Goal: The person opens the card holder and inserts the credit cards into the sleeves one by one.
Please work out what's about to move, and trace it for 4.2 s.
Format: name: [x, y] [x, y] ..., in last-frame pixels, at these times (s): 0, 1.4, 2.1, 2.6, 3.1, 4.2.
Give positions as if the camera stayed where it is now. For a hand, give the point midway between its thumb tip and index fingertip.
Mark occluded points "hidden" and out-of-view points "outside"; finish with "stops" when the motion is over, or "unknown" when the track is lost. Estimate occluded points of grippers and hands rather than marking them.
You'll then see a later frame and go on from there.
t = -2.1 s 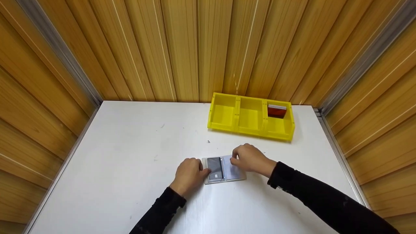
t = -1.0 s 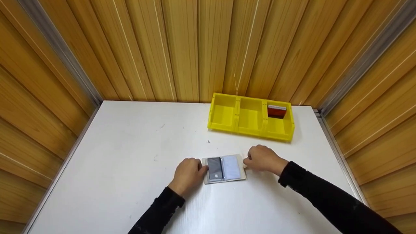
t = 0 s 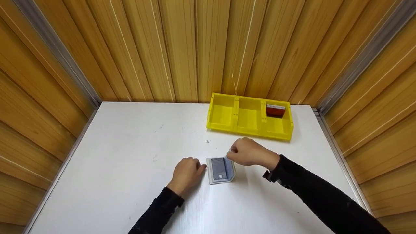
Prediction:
beige card holder: [222, 170] [215, 176] [215, 167] [214, 168] [214, 169] [228, 158]
left hand: [205, 171] [195, 168] stops
right hand: [239, 159] [203, 168] [224, 162] [224, 168] [222, 168] [236, 152]

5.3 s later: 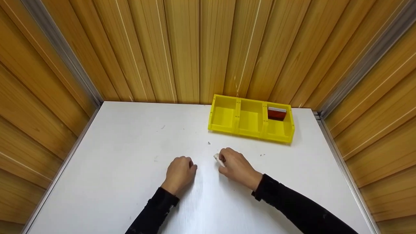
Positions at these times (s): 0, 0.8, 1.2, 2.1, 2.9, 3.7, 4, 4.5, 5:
beige card holder: [219, 161] [212, 162] [217, 168] stops
left hand: [197, 170] [197, 170] [200, 169] [211, 172] stops
right hand: [224, 167] [214, 174] [226, 164] [233, 176] [232, 179] [231, 169] [231, 169] [232, 167] [226, 170]

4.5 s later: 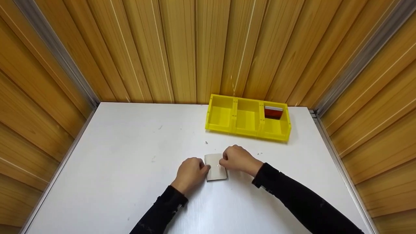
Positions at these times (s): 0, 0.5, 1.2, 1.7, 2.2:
right hand: [229, 166] [224, 169] stops

